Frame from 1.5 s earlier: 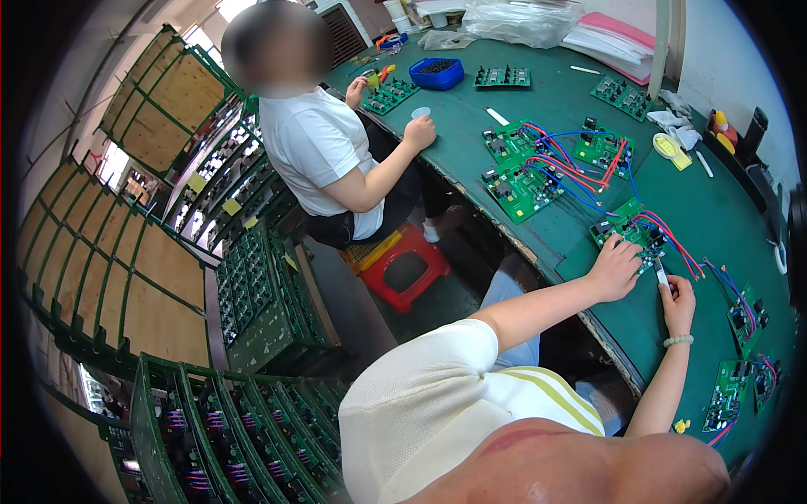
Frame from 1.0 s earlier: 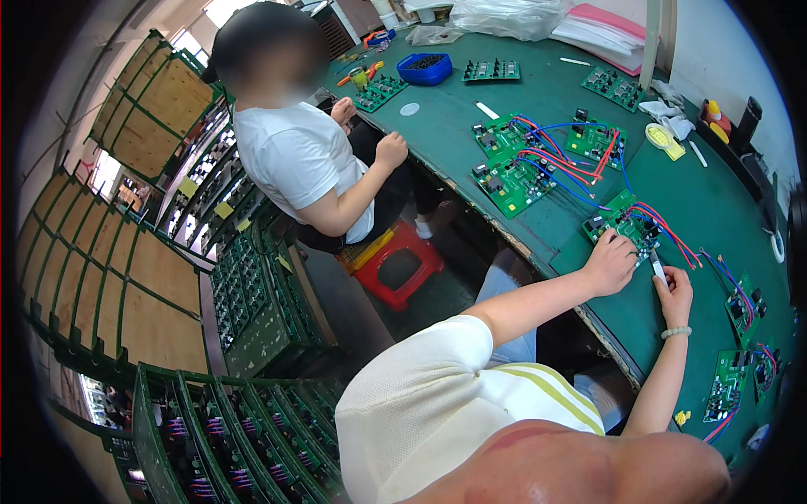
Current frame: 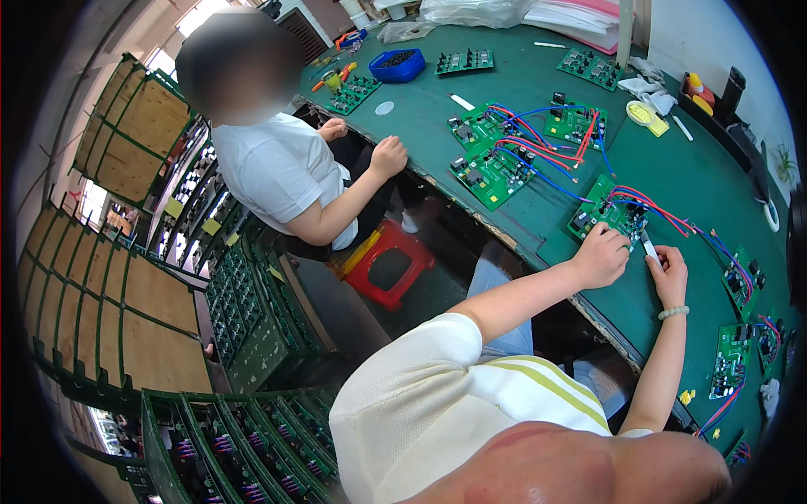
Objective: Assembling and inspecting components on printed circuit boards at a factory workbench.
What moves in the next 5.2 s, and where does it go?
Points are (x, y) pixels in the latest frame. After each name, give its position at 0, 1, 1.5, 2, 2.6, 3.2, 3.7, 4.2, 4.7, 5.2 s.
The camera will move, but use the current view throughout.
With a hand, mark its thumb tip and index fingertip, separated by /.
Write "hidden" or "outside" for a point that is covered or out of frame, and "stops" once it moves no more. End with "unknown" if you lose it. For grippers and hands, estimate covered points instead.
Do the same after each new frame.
green circuit board with red and blue wires: (609, 214) (609, 214) (616, 224) (622, 227) (630, 251) (630, 253) (629, 265) (626, 261) stops
small white-handled blade tool: (652, 252) (665, 245) (652, 248) (653, 270) (661, 285) (660, 286) (650, 291) (640, 297) (660, 319) (678, 340)
left hand: (627, 262)/(625, 258) (632, 277)/(630, 272) (610, 257)/(622, 218) (629, 213)/(627, 183) (631, 235)/(630, 209) (628, 235)/(629, 214) stops
right hand: (651, 260)/(658, 253) (663, 247)/(667, 245) (651, 249)/(656, 249) (651, 273)/(657, 263) (659, 285)/(668, 276) (659, 288)/(666, 275) (667, 294)/(670, 279) (638, 303)/(640, 288) (638, 301)/(640, 288) (675, 349)/(684, 331)

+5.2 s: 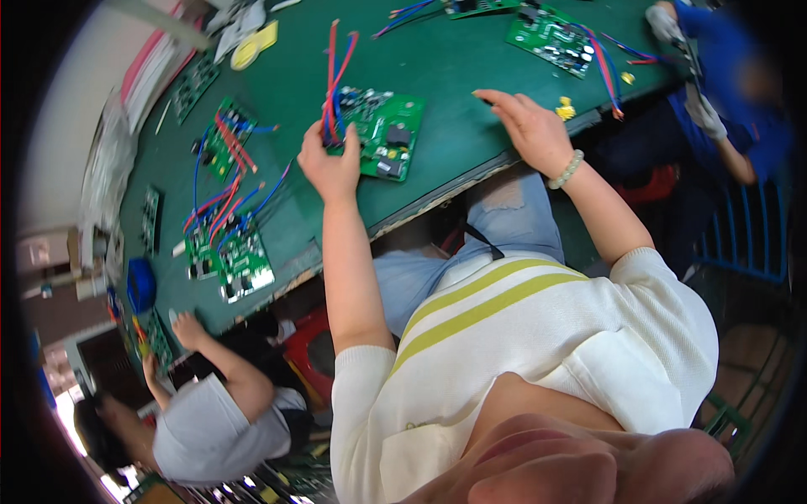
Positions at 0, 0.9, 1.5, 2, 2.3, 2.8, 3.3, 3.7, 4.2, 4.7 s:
small white-handled blade tool: (493, 107) (434, 153) (432, 158) (424, 159) (426, 160) (425, 162) (433, 154) (431, 149) (427, 141) (575, 113)
left hand: (355, 127)/(329, 123) (361, 133)/(341, 133) (362, 134)/(341, 133) (363, 133)/(343, 132) (365, 133)/(346, 131) (365, 133)/(346, 131) (365, 133)/(345, 129) (361, 133)/(340, 131) (356, 134)/(337, 133) (357, 132)/(331, 131)
right hand: (502, 113)/(486, 95) (434, 161)/(423, 136) (440, 162)/(423, 149) (432, 159)/(421, 149) (422, 167)/(420, 147) (434, 164)/(424, 152) (433, 169)/(416, 157) (437, 166)/(410, 158) (428, 158)/(399, 155) (577, 116)/(572, 97)

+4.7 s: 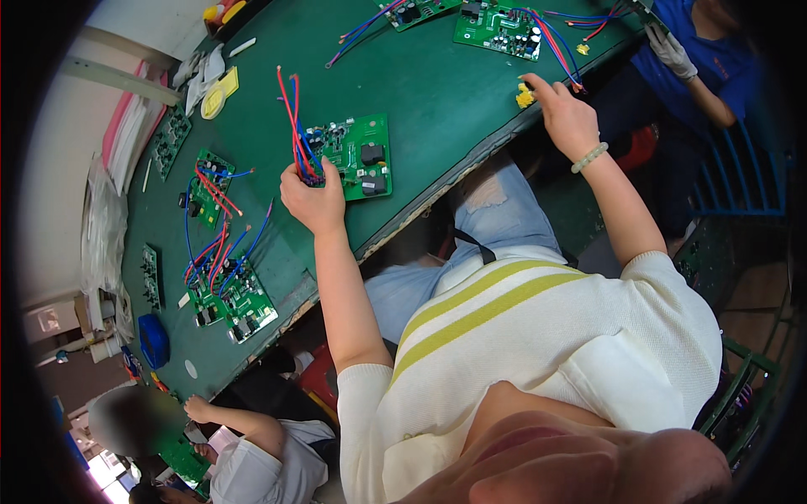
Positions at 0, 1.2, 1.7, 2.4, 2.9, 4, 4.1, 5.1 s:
green circuit board with red and blue wires: (349, 157) (357, 160) (352, 191) (360, 194) stops
small white-handled blade tool: (535, 96) (418, 118) (356, 161) (346, 165) (350, 169) (380, 161) (381, 161) (388, 151)
left hand: (329, 160)/(304, 165) (325, 192)/(341, 164) (318, 223)/(322, 188) (330, 227)/(336, 191) stops
right hand: (538, 98)/(529, 81) (423, 125)/(408, 100) (358, 169)/(343, 143) (347, 167)/(336, 153) (351, 173)/(339, 161) (386, 165)/(369, 155) (385, 165)/(368, 155) (387, 149)/(373, 142)

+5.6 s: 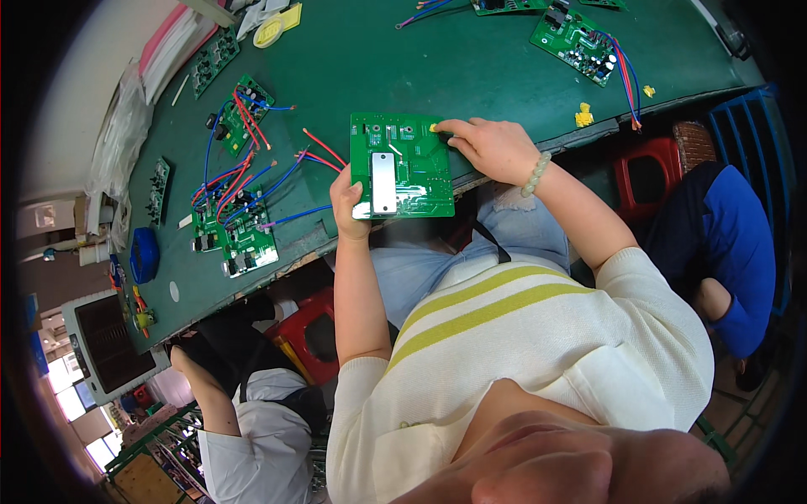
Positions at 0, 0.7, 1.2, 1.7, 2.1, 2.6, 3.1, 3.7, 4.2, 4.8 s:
green circuit board with red and blue wires: (401, 166) (404, 164) (411, 132) (445, 121) (435, 136) (425, 128) outside (660, 28) (638, 22) (654, 31)
small white-handled blade tool: (451, 139) (461, 122) (591, 126) (538, 111) (401, 109) (431, 50) hidden hidden hidden (653, 102)
left hand: (357, 187)/(373, 156) (357, 185)/(373, 153) (387, 150)/(380, 129) (448, 172)/(434, 150) (450, 170)/(452, 139) (457, 172)/(461, 148) (438, 166)/(437, 138) (436, 166)/(431, 141) stops
right hand: (457, 143)/(445, 129) (459, 121)/(448, 109) (593, 126)/(589, 112) (519, 103)/(496, 88) (412, 110)/(375, 127) (436, 68)/(429, 56) outside (682, 13)/(686, 20) (662, 18)/(663, 14) (650, 103)/(662, 100)

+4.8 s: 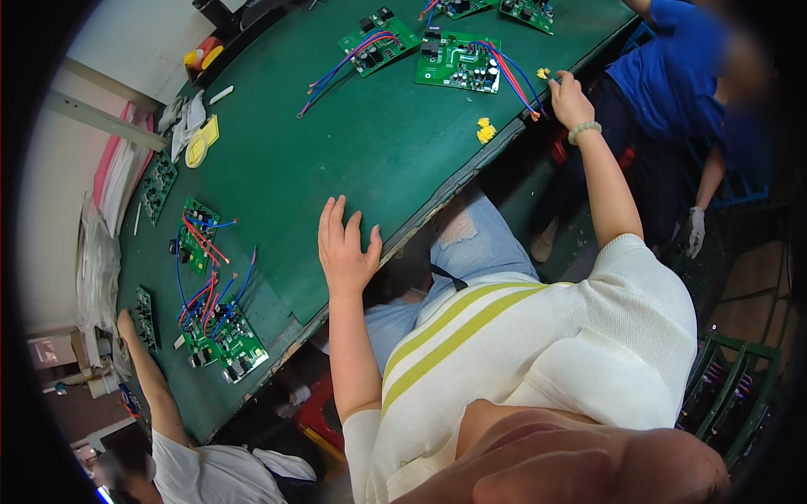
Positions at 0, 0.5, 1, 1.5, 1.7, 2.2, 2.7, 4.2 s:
small white-handled blade tool: (555, 79) (549, 82) (531, 108) (507, 142) (515, 141) (557, 81) (553, 80) hidden
small wad of yellow tape: (543, 73) (543, 73) (562, 58) (486, 125) hidden hidden hidden hidden
right hand: (552, 83)/(564, 73) (551, 83)/(550, 74) (564, 67)/(561, 59) (507, 143)/(494, 130) (512, 145)/(496, 128) (555, 86)/(563, 73) (552, 83)/(554, 75) (486, 140)/(471, 114)

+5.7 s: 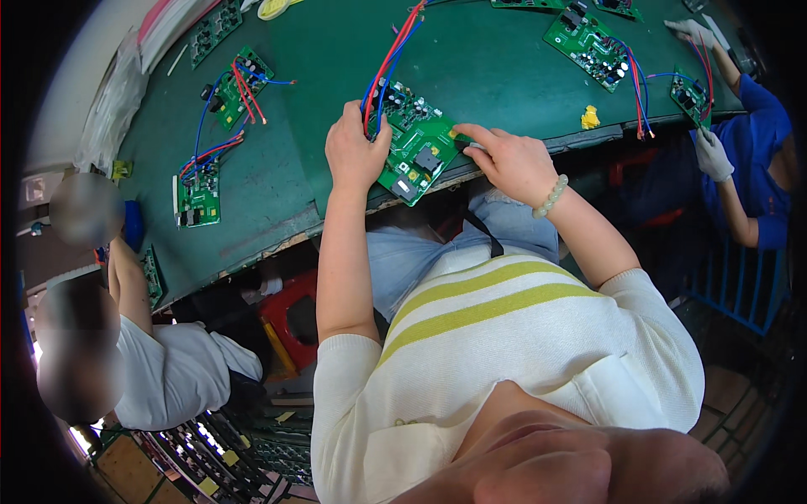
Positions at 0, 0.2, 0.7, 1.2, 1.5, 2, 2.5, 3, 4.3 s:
green circuit board with red and blue wires: (411, 144) (414, 145) (419, 147) (418, 151) (417, 153) (414, 152) (410, 115) (412, 111) (417, 112)
small white-handled blade tool: (477, 146) (474, 146) (471, 149) (454, 162) (456, 161) (457, 154) (595, 135) (494, 118) (488, 107)
left hand: (386, 121)/(367, 110) (384, 125)/(370, 112) (389, 127)/(374, 108) (386, 128)/(372, 112) (384, 133)/(368, 112) (384, 133)/(369, 112) (397, 117)/(356, 113) (413, 131)/(388, 123) (414, 128)/(392, 118)
right hand: (474, 151)/(466, 133) (474, 151)/(466, 132) (473, 153)/(464, 137) (463, 165)/(444, 151) (464, 171)/(444, 153) (461, 158)/(445, 144) (598, 134)/(595, 116) (493, 128)/(490, 97) (487, 120)/(475, 110)

